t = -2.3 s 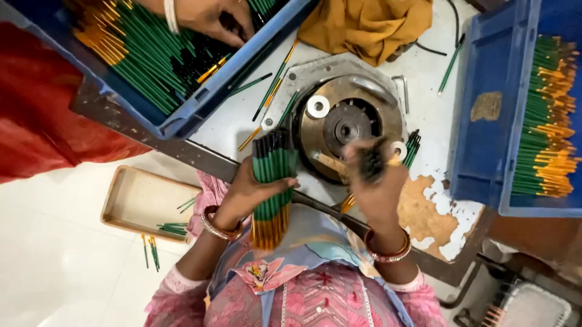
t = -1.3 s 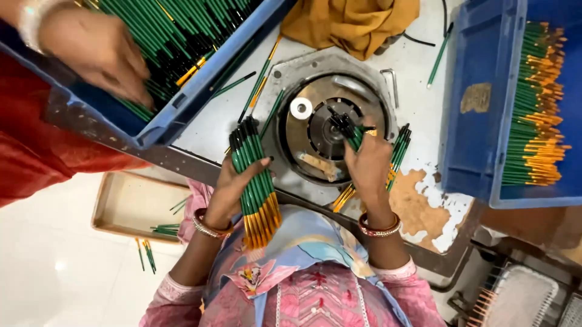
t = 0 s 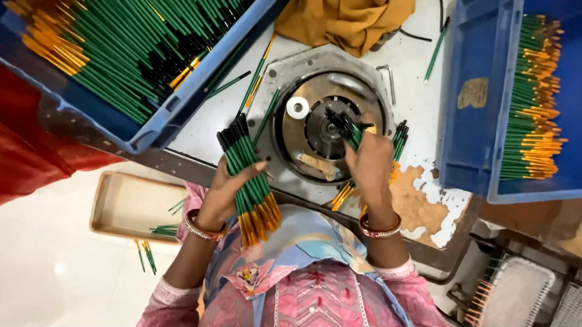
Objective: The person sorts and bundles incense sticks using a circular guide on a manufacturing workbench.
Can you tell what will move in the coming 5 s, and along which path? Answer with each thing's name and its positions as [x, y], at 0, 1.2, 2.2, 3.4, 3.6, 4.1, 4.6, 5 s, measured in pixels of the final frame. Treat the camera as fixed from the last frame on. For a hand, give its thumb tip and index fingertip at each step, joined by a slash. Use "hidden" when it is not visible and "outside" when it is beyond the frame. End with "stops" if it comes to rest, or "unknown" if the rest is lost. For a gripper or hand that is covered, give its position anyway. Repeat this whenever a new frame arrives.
bundle of green paintbrushes: [248, 182] [265, 174] [255, 171] [271, 179] [254, 177] [258, 179] [268, 183] [261, 177]
small bunch of green paintbrushes: [350, 133] [527, 114] hidden hidden hidden hidden hidden hidden
small bunch of green paintbrushes: hidden hidden [414, 144] [344, 164] [453, 141] [361, 129] [383, 147] [465, 155]
left hand: [260, 167]/[256, 151] [279, 170]/[275, 156] [271, 154]/[268, 148] [290, 189]/[288, 166] [269, 162]/[266, 153] [268, 165]/[265, 158] [290, 181]/[284, 166] [278, 163]/[275, 155]
right hand: [348, 145]/[360, 120] [515, 123]/[527, 109] [461, 138]/[447, 138] [351, 165]/[353, 155] [430, 122]/[424, 132] [352, 125]/[358, 123] [376, 129]/[368, 128] [440, 135]/[428, 141]

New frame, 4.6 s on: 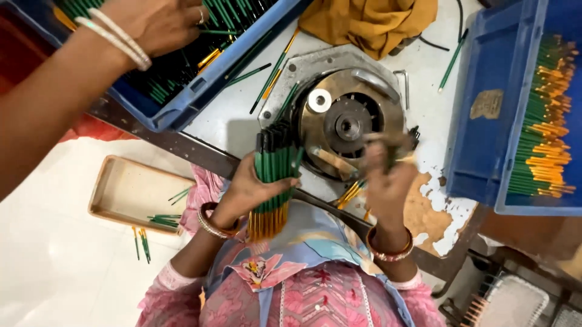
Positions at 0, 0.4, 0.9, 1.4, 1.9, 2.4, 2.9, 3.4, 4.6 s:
bundle of green paintbrushes: [273, 180] [265, 173] [262, 174] [276, 181] [265, 174] [262, 172] [290, 176] [267, 175] [268, 175]
small bunch of green paintbrushes: [391, 154] [473, 169] [373, 137] [383, 163] [431, 164] [368, 138] [334, 177] [371, 137] [468, 174]
left hand: [295, 180]/[290, 163] [285, 160]/[281, 152] [277, 163]/[273, 156] [298, 182]/[293, 162] [277, 165]/[276, 158] [277, 163]/[274, 156] [305, 192]/[301, 169] [281, 166]/[277, 161] [282, 164]/[279, 159]
right hand: [386, 135]/[377, 134] [450, 148]/[437, 152] [366, 136]/[374, 135] [366, 156]/[362, 146] [412, 148]/[407, 147] [360, 134]/[371, 131] [335, 174]/[336, 163] [365, 140]/[375, 136] [434, 148]/[431, 151]

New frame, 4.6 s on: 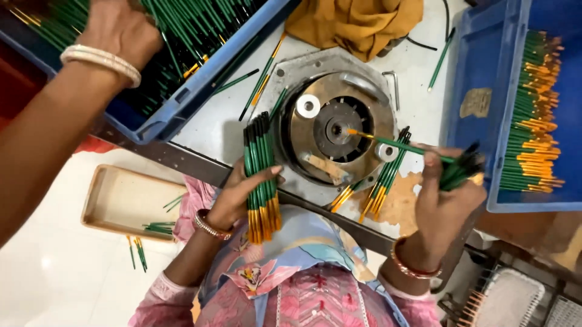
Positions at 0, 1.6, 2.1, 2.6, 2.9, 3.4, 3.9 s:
bundle of green paintbrushes: [261, 178] [257, 193] [262, 174] [266, 156] [271, 166] [256, 173] [272, 178]
small bunch of green paintbrushes: [457, 170] [360, 196] [398, 195] [433, 195] [468, 175] [522, 144] [570, 117]
left hand: [275, 167]/[272, 162] [265, 192]/[264, 170] unknown
right hand: [424, 146]/[421, 149] [346, 196]/[346, 196] [324, 179]/[327, 167] [389, 189]/[401, 154] [407, 18]/outside outside [571, 110]/outside

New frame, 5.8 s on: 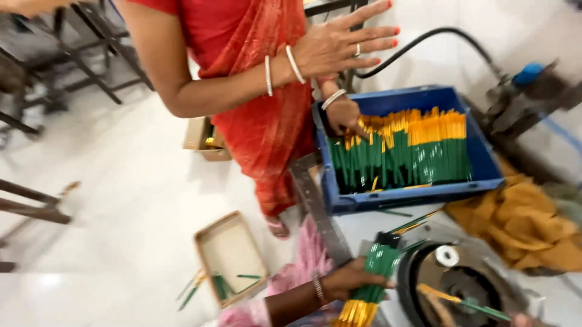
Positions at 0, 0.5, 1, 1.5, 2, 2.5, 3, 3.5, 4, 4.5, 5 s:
bundle of green paintbrushes: [371, 280] [381, 293] [386, 284] [384, 287] [385, 299] [397, 318] [385, 311] [379, 293] [378, 288] [381, 293] [382, 297]
green paintbrush with gold tip: [473, 304] [418, 303] [427, 293] [426, 298] [443, 318] outside outside hidden hidden hidden hidden
small bunch of green paintbrushes: hidden hidden hidden hidden hidden hidden hidden outside [485, 324] outside outside
left hand: [390, 282]/[388, 272] [396, 314]/[404, 297] [396, 309]/[405, 290] [398, 310]/[406, 291] [398, 312]/[408, 292] outside/[417, 322] [398, 324]/[397, 316] [398, 293]/[394, 282] [394, 299]/[388, 292] [392, 301]/[396, 292] [397, 319]/[395, 306]
right hand: [510, 307]/[508, 310] [432, 291]/[423, 293] [426, 291]/[423, 289] [427, 294]/[424, 294] [452, 312]/[457, 300] outside outside/[452, 323] outside [479, 316]/[484, 318] [495, 321]/[490, 318] outside

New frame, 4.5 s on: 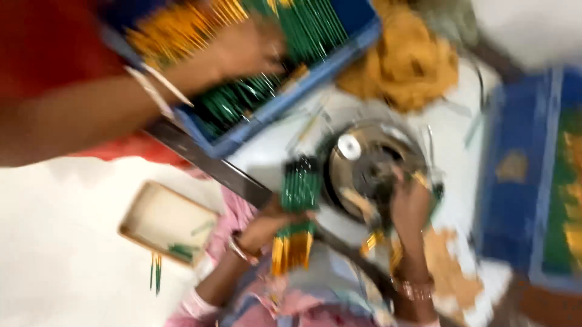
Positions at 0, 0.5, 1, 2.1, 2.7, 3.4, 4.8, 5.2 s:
bundle of green paintbrushes: [296, 213] [299, 217] [283, 211] [280, 223] [277, 222] [285, 223] [288, 228] [283, 229]
small bunch of green paintbrushes: [400, 182] [394, 202] [381, 172] [480, 232] [378, 192] [466, 216] [470, 227] [379, 197]
left hand: [308, 217]/[311, 203] [317, 232]/[314, 216] [299, 208]/[297, 188] [292, 219]/[289, 201] [290, 217]/[288, 210] [298, 223]/[294, 208] [297, 227]/[296, 208] [293, 226]/[290, 216]
right hand: [399, 175]/[395, 172] [383, 197]/[379, 201] [374, 176]/[386, 182] [457, 213]/[450, 216] [371, 188]/[383, 185] [445, 204]/[441, 209] [439, 205]/[438, 211] [372, 197]/[380, 189]

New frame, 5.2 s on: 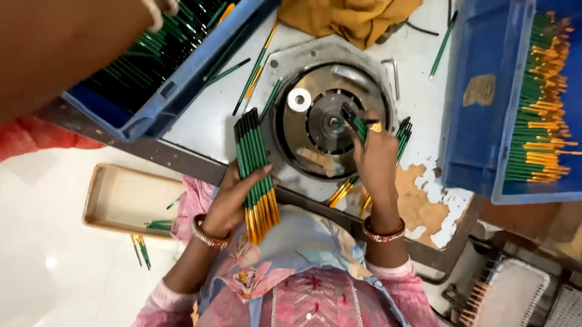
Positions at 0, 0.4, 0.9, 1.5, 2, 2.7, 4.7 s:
bundle of green paintbrushes: [256, 176] [251, 181] [255, 170] [247, 171] [259, 177] [275, 177] [243, 150]
small bunch of green paintbrushes: [358, 127] [357, 126] [448, 140] [360, 127] [384, 151] [339, 148] hidden
left hand: [265, 172]/[262, 161] [270, 175]/[268, 167] [273, 172]/[268, 154] [260, 167]/[258, 156] [277, 181]/[274, 165] [295, 179]/[294, 164] [260, 142]/[258, 132]
right hand: [350, 128]/[358, 118] [350, 128]/[360, 114] [415, 136]/[414, 139] [354, 135]/[362, 119] [358, 139]/[356, 138] [338, 121]/[334, 113] unknown

